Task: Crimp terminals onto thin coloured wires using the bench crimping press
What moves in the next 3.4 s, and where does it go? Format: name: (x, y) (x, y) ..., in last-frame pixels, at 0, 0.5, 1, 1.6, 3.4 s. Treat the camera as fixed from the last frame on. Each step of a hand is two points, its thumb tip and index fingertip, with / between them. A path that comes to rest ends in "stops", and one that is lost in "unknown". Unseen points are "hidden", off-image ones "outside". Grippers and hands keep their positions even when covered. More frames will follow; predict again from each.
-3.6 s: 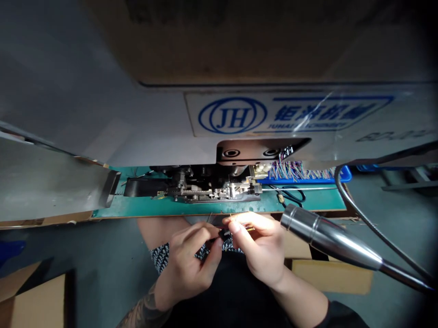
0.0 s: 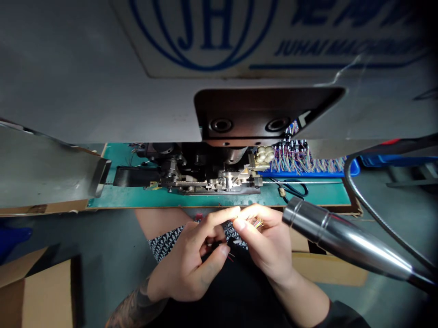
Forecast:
black cable with thin coloured wires: (233, 233) (229, 228) (230, 229) (228, 228) (208, 229)
small black-handled snips: (292, 190) (292, 190) (292, 190) (292, 190) (280, 242)
left hand: (222, 244)/(237, 206) (216, 234)/(224, 218) (216, 235)/(224, 220) (220, 237)/(228, 224) (211, 223)/(210, 229)
right hand: (232, 218)/(233, 224) (253, 218)/(241, 214) (241, 214)/(239, 223) (234, 213)/(233, 224) (264, 240)/(267, 239)

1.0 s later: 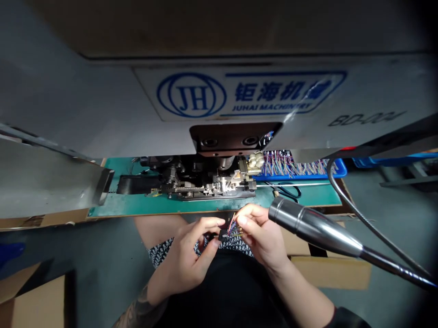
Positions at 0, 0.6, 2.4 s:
black cable with thin coloured wires: (227, 231) (226, 230) (207, 232)
small black-handled snips: (285, 191) (285, 191) (277, 244)
left hand: (215, 238)/(222, 223) (218, 238)/(225, 226) (209, 227)/(209, 232)
right hand: (237, 216)/(236, 225) (231, 216)/(230, 226) (261, 242)/(264, 240)

